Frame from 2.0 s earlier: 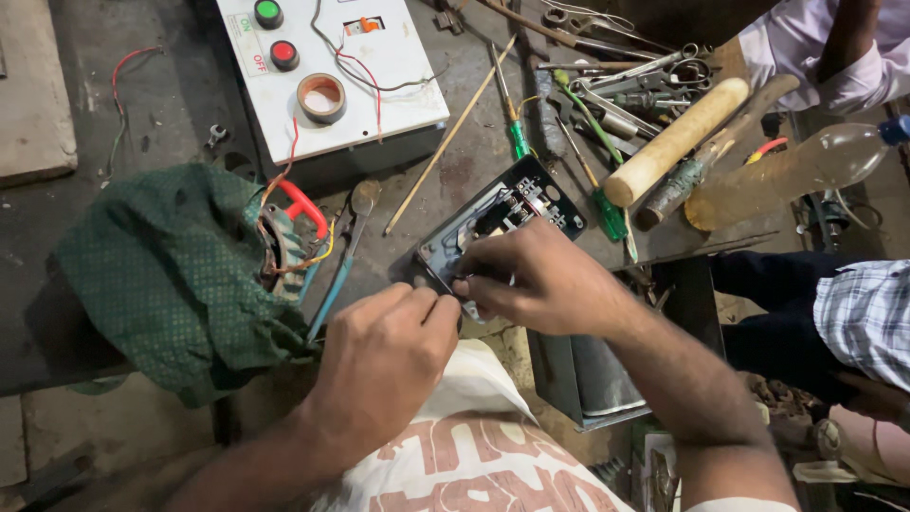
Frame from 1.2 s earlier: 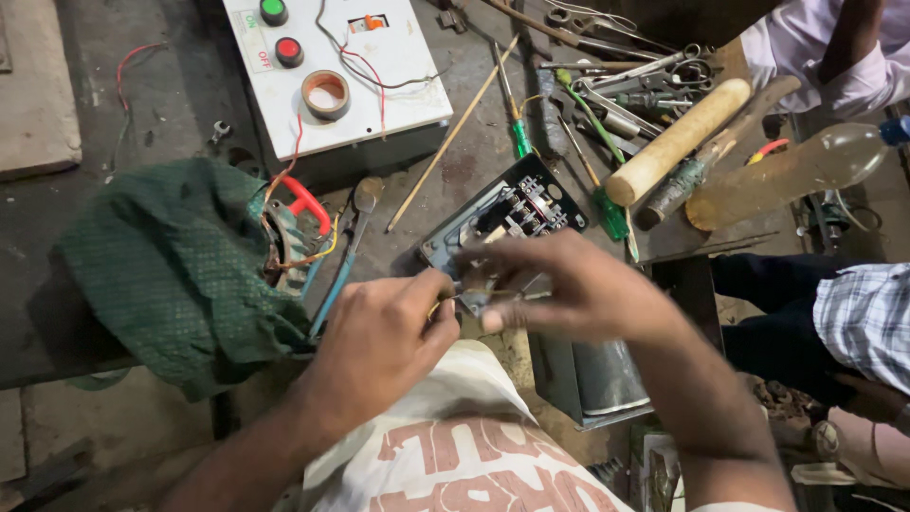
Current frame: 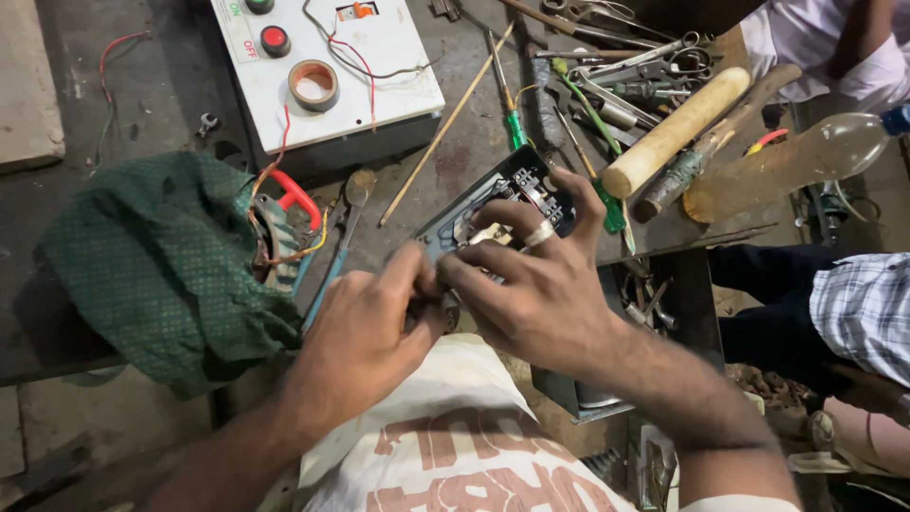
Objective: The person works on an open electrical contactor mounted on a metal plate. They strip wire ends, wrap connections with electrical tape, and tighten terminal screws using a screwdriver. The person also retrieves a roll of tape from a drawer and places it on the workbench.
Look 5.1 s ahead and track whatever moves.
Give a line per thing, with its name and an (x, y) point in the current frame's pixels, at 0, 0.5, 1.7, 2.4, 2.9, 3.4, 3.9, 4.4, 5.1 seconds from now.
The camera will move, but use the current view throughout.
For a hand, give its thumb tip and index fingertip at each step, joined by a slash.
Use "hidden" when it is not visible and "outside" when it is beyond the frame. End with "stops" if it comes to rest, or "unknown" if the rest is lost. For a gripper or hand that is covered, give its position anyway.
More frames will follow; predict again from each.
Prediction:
left hand: (437, 312)/(425, 285) (414, 308)/(429, 266) (430, 285)/(425, 263) (442, 279)/(437, 263) (438, 268)/(450, 269) (442, 284)/(445, 260) (441, 302)/(459, 267) (431, 288)/(436, 279) (434, 282)/(436, 272)
right hand: (461, 284)/(446, 262) (449, 266)/(446, 254) (456, 259)/(453, 248) (475, 282)/(455, 229) (483, 276)/(473, 263) (472, 254)/(478, 242) (462, 270)/(455, 270) (469, 273)/(461, 257) (478, 276)/(460, 265)

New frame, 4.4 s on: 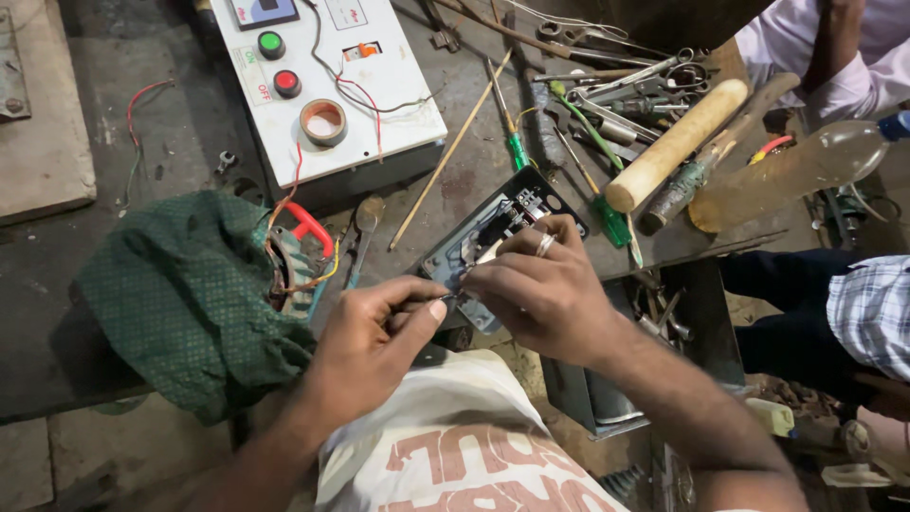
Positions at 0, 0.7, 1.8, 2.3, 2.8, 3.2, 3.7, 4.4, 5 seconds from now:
short yellow and black wire: (452, 294) hidden (464, 314) hidden hidden hidden hidden hidden (461, 289)
left hand: (439, 310)/(444, 302) (442, 305)/(444, 295) (452, 329)/(449, 309) (439, 311)/(455, 315) (445, 306)/(447, 305) (434, 301)/(438, 302) (454, 328)/(456, 302) (455, 305)/(449, 293) (445, 291)/(444, 287)
right hand: (475, 295)/(466, 280) (484, 297)/(466, 288) (476, 330)/(470, 306) (472, 318)/(457, 295) (471, 318)/(466, 300) (470, 311)/(467, 288) (481, 297)/(479, 314) (474, 303)/(483, 300) (474, 293)/(476, 281)

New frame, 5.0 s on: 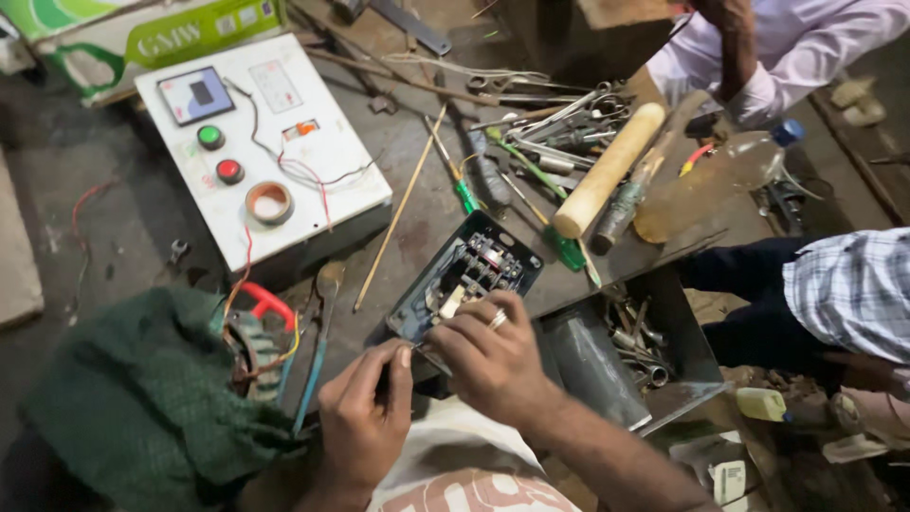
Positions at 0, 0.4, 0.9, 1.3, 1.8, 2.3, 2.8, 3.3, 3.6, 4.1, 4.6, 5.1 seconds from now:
short yellow and black wire: (421, 347) hidden hidden hidden hidden hidden (388, 360) (493, 320) (530, 297) (552, 295) (557, 304) (541, 310)
left hand: (405, 352)/(404, 347) (392, 372)/(387, 362) (343, 415)/(345, 405) (296, 431)/(300, 417) (328, 404)/(332, 405) (283, 429)/(280, 419) (349, 366)/(356, 358) (473, 363)/(488, 339) (512, 343)/(524, 321) (535, 339)/(546, 318) (546, 331)/(556, 309) (538, 319)/(531, 311)
right hand: (435, 348)/(434, 336) (417, 376)/(417, 365) (393, 366)/(379, 355) unknown

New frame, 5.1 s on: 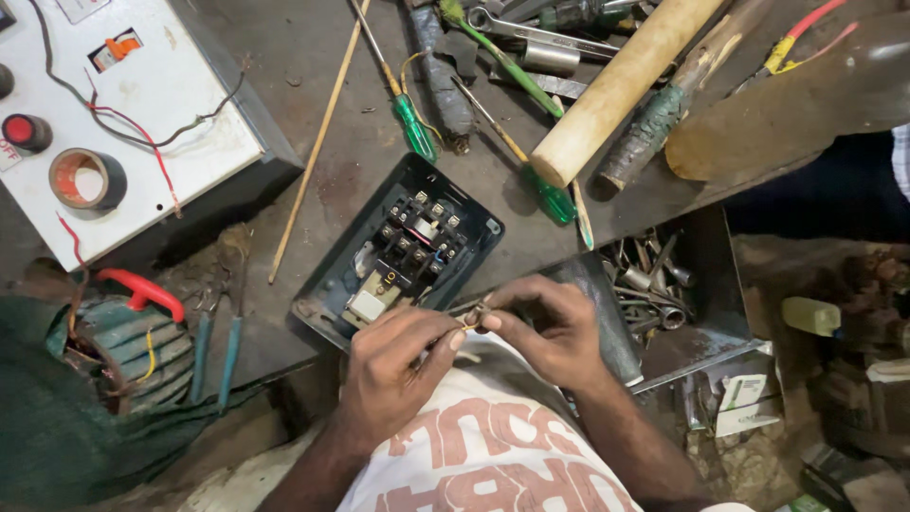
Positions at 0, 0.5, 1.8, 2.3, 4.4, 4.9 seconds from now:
short yellow and black wire: (471, 319) (458, 324) (349, 379) (348, 350) hidden hidden
left hand: (458, 339)/(451, 326) (421, 354)/(421, 323) (288, 415)/(302, 384) (305, 385)/(303, 370) unknown
right hand: (489, 320)/(493, 305) (490, 306)/(493, 291) (378, 364)/(379, 352) (408, 352)/(406, 328) (473, 325)/(475, 294) (471, 333)/(474, 305)

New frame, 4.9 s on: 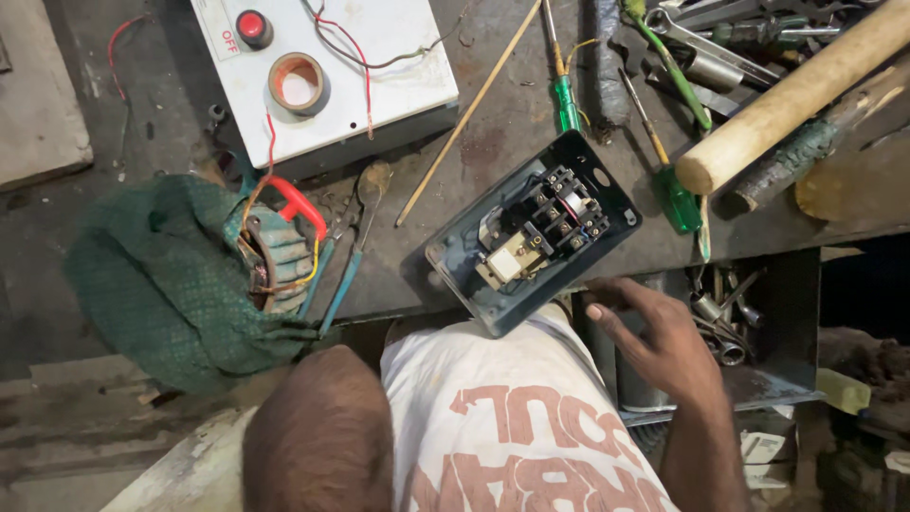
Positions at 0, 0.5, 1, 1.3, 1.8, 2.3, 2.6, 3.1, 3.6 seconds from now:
short yellow and black wire: hidden hidden hidden (440, 235) (435, 237) (435, 237) (425, 244) (401, 225) (425, 234)
thick pale wooden dowel: (799, 97) (799, 97) (799, 97) (799, 97) (858, 89) (859, 102) (829, 94) (812, 150) (812, 150)
right hand: (592, 312)/(593, 288) (594, 323)/(595, 298) (623, 327)/(627, 304) (706, 242)/(730, 212) (803, 140)/(843, 88) (786, 176)/(816, 130) (742, 160)/(781, 128) outside/(908, 339) (642, 353)/(726, 331)

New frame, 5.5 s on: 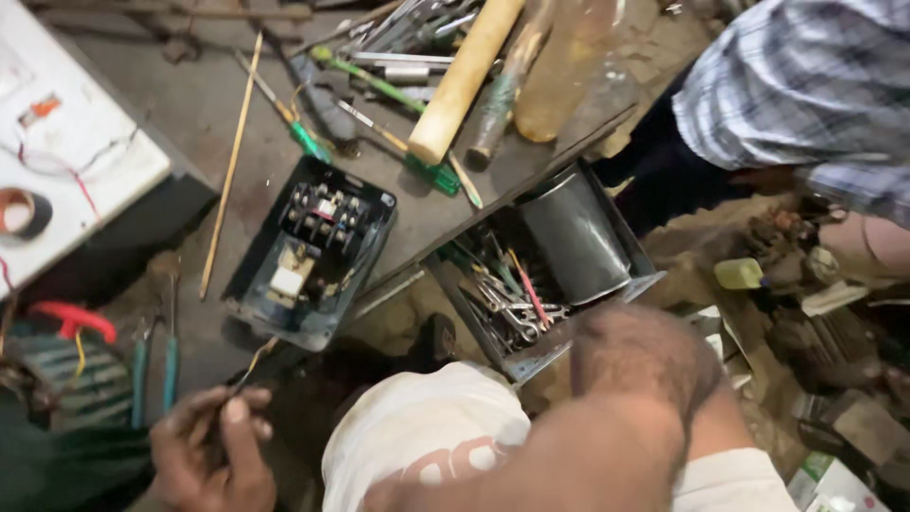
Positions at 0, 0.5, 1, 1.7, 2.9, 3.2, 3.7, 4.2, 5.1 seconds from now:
short yellow and black wire: (253, 366) hidden hidden hidden (216, 317) (129, 334) outside outside outside
roll of black electrical tape: (20, 215) (20, 215) (20, 215) (20, 215) (20, 215) (20, 215) (19, 145) (208, 175) (198, 253)

